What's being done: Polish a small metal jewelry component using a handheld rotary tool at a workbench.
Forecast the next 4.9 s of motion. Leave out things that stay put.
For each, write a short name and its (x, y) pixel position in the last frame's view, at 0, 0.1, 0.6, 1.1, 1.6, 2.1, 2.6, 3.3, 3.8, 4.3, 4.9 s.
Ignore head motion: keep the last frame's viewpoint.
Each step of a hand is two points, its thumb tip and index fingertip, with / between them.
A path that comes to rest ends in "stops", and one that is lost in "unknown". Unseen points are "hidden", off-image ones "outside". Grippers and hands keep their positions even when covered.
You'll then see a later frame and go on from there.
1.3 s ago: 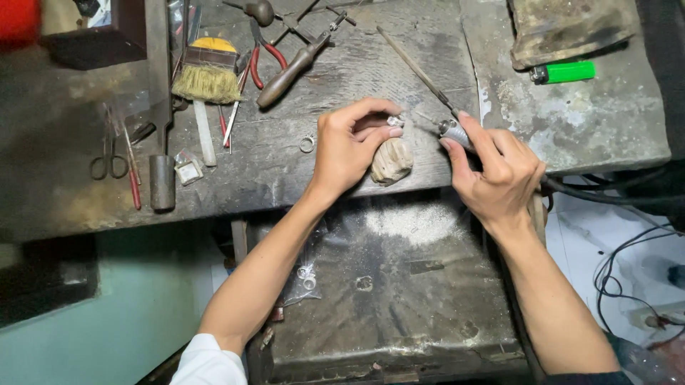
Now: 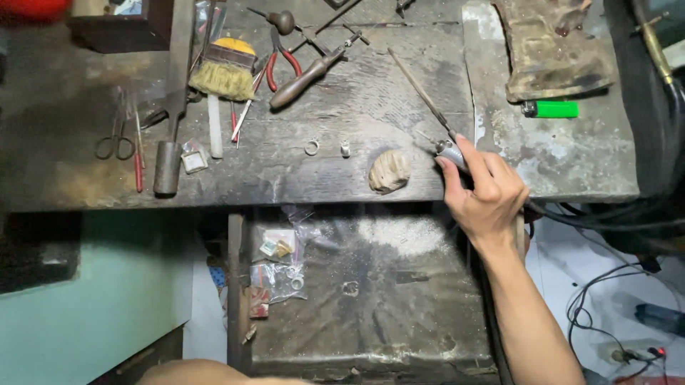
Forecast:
wide silver ring: (346, 149) (346, 149) (336, 141) (347, 146) (402, 128) (405, 129) (408, 134) (405, 133) (407, 134) (405, 133) (398, 129)
gray rotary tool handpiece: (454, 156) (453, 156) (454, 156) (455, 157) (450, 154) (443, 157) (438, 156) (435, 157) (432, 155) (430, 152) (437, 154)
left hand: outside/(407, 380) (352, 288)/(363, 273) (336, 154)/(339, 147) (344, 143)/(346, 132) (407, 138)/(399, 108) (405, 143)/(406, 115) (409, 145)/(414, 118) (408, 143)/(411, 118) (408, 144)/(412, 118) (404, 141)/(408, 118) (396, 141)/(404, 121)
right hand: (439, 156)/(457, 139) (438, 156)/(458, 139) (440, 156)/(459, 139) (443, 157)/(461, 134) (446, 161)/(453, 146) (442, 161)/(444, 149) (438, 163)/(437, 147) (435, 164)/(435, 149) (429, 161)/(430, 145) (431, 158)/(433, 142) (460, 64)/(459, 46)

